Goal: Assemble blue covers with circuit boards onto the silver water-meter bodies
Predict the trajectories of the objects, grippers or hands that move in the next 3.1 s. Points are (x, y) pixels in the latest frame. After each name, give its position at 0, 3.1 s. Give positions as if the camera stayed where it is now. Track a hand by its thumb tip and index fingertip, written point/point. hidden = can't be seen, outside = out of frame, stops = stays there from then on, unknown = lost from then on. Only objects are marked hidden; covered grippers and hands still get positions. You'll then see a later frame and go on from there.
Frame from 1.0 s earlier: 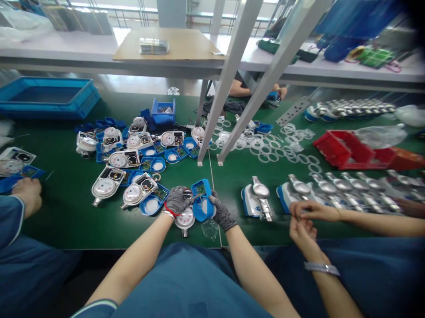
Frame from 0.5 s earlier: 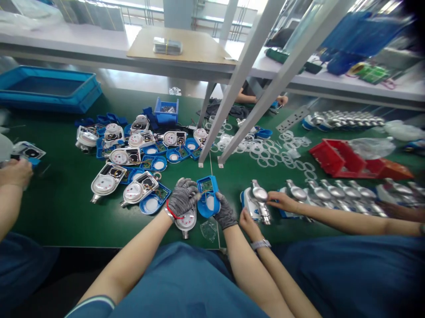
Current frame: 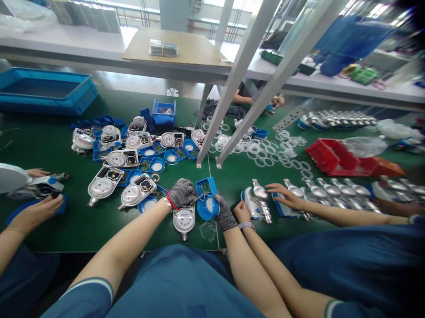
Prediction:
blue cover with circuit board: (207, 198) (196, 204)
left hand: (199, 199)/(197, 196) (186, 202)/(185, 198)
right hand: (242, 198)/(238, 196) (195, 202)/(199, 192)

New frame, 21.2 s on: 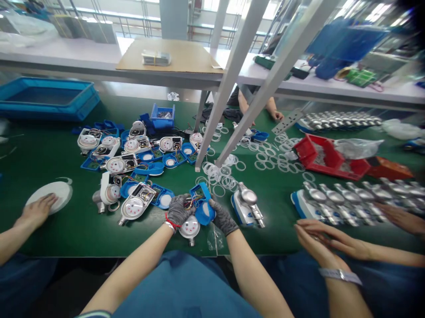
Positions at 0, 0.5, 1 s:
blue cover with circuit board: (203, 203) (201, 208) (200, 212)
left hand: (196, 208)/(190, 197) (193, 203)/(193, 202) (185, 204)/(188, 201)

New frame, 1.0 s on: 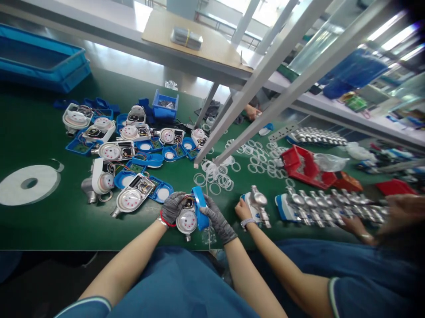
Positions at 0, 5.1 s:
silver water-meter body: (187, 216) (268, 208)
blue cover with circuit board: (200, 208) (254, 214)
blue cover with circuit board: (160, 191) (193, 217)
right hand: (236, 194)/(227, 199) (180, 225)/(185, 224)

